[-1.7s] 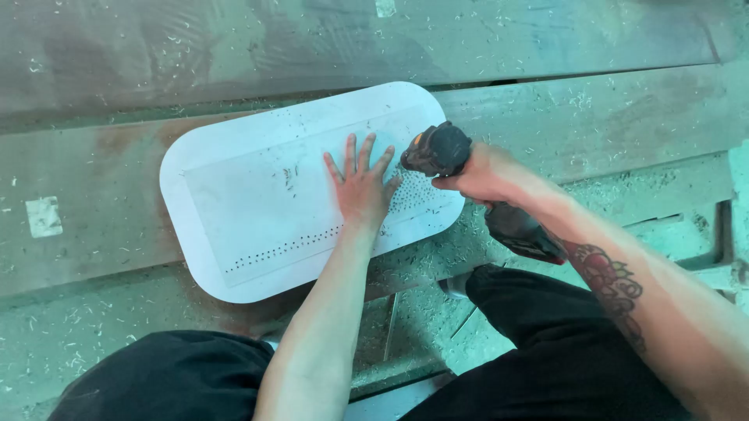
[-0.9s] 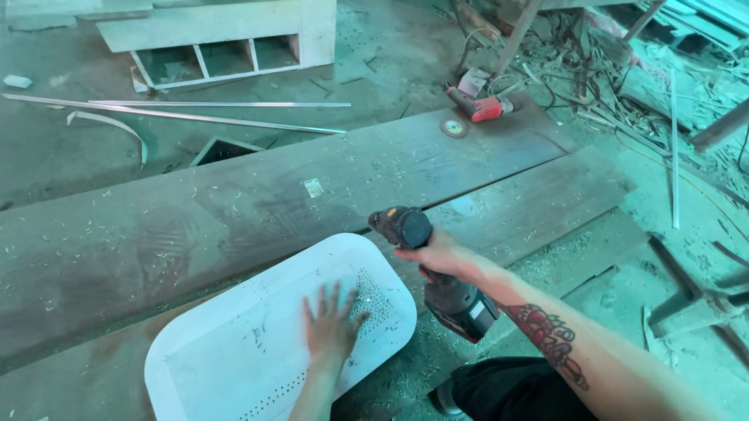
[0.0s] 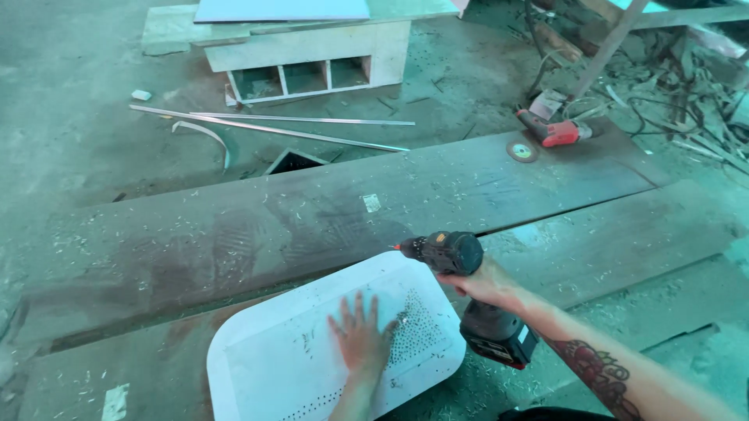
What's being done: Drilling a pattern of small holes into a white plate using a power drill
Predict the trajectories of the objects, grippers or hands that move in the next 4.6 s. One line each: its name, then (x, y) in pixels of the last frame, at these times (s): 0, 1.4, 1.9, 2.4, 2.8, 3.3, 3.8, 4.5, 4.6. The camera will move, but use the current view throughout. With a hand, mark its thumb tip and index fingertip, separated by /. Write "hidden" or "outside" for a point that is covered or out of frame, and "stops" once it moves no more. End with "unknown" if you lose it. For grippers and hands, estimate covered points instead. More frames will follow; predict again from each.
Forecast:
black cordless power drill: (458, 257) (431, 282) (427, 278) (420, 280) (408, 277) (406, 277) (403, 278) (406, 278) (410, 279)
right hand: (444, 280)/(446, 282) (421, 299)/(440, 298) (421, 298)/(441, 305) (433, 302)/(421, 291) (424, 296)/(432, 301) (419, 293)/(412, 293) (419, 294)/(434, 301) (427, 293)/(411, 293) (416, 296)/(433, 301)

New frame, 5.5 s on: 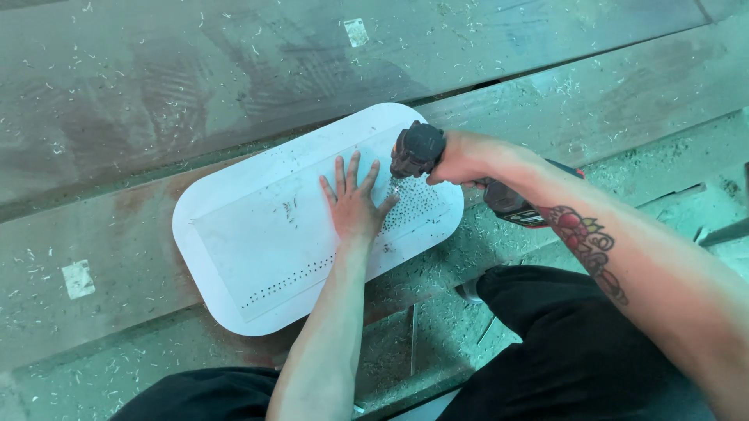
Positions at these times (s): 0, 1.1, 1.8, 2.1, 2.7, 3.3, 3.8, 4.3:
black cordless power drill: (423, 151) (441, 143) (443, 147) stops
left hand: (399, 198)/(379, 162) (402, 194)/(383, 162) (402, 200)/(393, 174) stops
right hand: (430, 178)/(450, 181) (448, 174)/(467, 180) (449, 178)/(471, 184) stops

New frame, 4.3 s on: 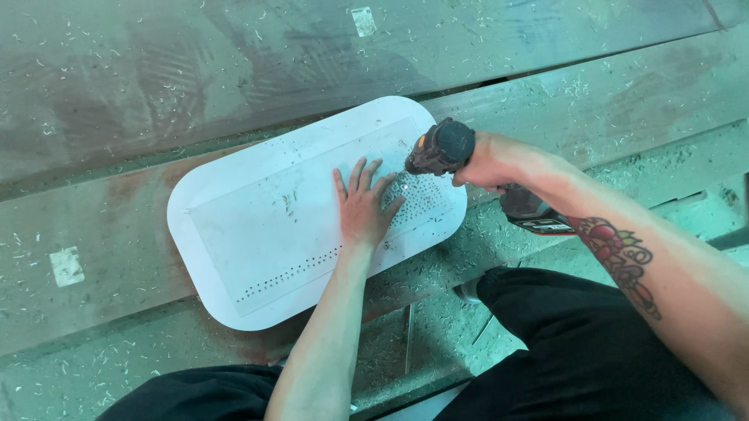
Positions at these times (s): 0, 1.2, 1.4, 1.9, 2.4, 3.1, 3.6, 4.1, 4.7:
black cordless power drill: (449, 149) (452, 149) (449, 148) (437, 148) (436, 148) (434, 152) (439, 150) (445, 148) (478, 135)
left hand: (404, 200)/(396, 175) (405, 200)/(395, 175) (405, 199)/(396, 177) (404, 200)/(395, 176) (404, 200)/(396, 176) (402, 199)/(395, 174) (404, 199)/(395, 177) (402, 199)/(395, 177) (399, 181)/(375, 156)
right hand: (452, 181)/(474, 190) (453, 181)/(476, 191) (450, 182)/(470, 190) (455, 174)/(425, 159) (457, 172)/(436, 163) (457, 173)/(440, 163) (440, 170)/(457, 180) (446, 180)/(459, 185) (460, 163)/(478, 172)

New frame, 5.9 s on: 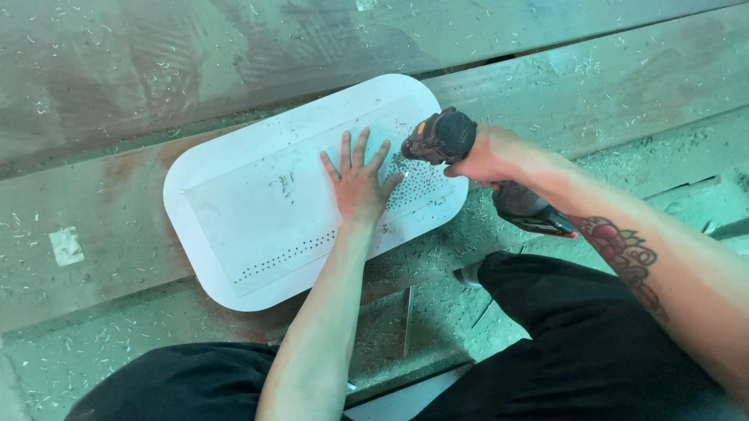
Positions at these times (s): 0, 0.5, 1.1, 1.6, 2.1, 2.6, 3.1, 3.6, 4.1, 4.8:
black cordless power drill: (449, 139) (453, 135) (439, 137) (433, 132) (439, 129) (448, 131) (496, 87) (457, 130) stops
left hand: (405, 177)/(390, 143) (406, 175)/(392, 142) (406, 172)/(393, 141) (406, 173)/(393, 141) (404, 174)/(393, 141) (407, 175)/(395, 142) (419, 192)/(421, 185) (404, 178)/(407, 166) stops
right hand: (441, 166)/(469, 180) (436, 167)/(463, 181) (437, 165)/(459, 180) (441, 153)/(460, 166) (439, 158)/(462, 174) (443, 154)/(463, 165) (470, 125)/(481, 132) (447, 154)/(459, 160) stops

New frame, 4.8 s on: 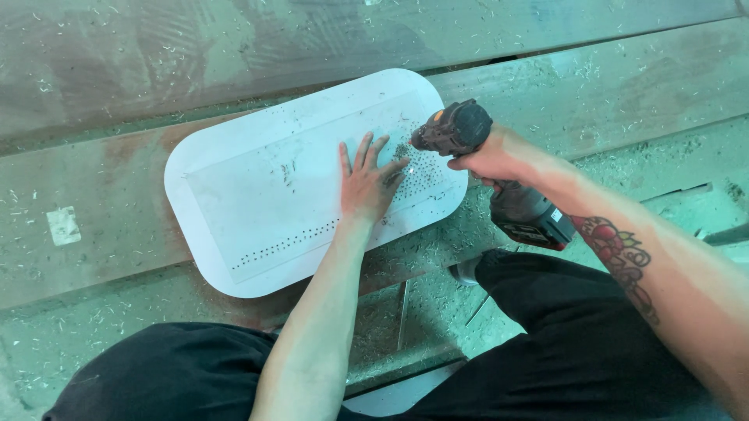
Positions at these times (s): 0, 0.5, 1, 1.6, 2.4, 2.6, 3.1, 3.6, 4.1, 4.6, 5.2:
black cordless power drill: (461, 131) (461, 132) (450, 126) (452, 121) (451, 124) (451, 126) (450, 125) (452, 127) (456, 122) (501, 85) (477, 113)
left hand: (405, 176)/(408, 163) (406, 176)/(408, 165) (406, 178)/(409, 164) (405, 178)/(409, 164) (405, 178)/(409, 165) (406, 178)/(409, 165) (405, 179)/(409, 165) (406, 177)/(407, 168) (405, 178)/(409, 164) (411, 156)/(383, 124) (412, 174)/(406, 144)
right hand: (452, 156)/(462, 160) (450, 156)/(461, 162) (446, 159)/(467, 170) (448, 155)/(470, 165) (451, 156)/(469, 170) (452, 157)/(470, 172) (453, 159)/(469, 170) (448, 157)/(467, 168) (451, 155)/(463, 157) (477, 122)/(489, 128) (464, 147)/(478, 153)

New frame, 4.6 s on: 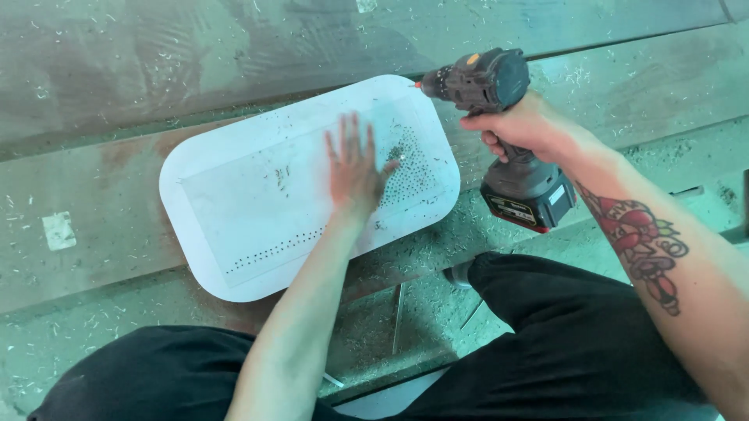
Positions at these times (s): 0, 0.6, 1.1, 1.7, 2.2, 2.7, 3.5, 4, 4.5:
black cordless power drill: (488, 87) (465, 115) (447, 130) (442, 131) (433, 125) (434, 123) (431, 124) (430, 127) (462, 106)
left hand: (401, 158)/(373, 127) (403, 177)/(397, 147) (401, 176)/(400, 154) (401, 176)/(399, 156) (399, 176)/(398, 155) (399, 176)/(399, 155) (398, 176)/(398, 154) (397, 176)/(396, 154) (402, 173)/(381, 138)
right hand: (466, 124)/(477, 130) (453, 150)/(467, 155) (441, 156)/(454, 162) (435, 166)/(459, 178) (442, 159)/(454, 166) (440, 156)/(457, 171) (435, 156)/(453, 169) (432, 159)/(456, 169) (448, 138)/(461, 143)

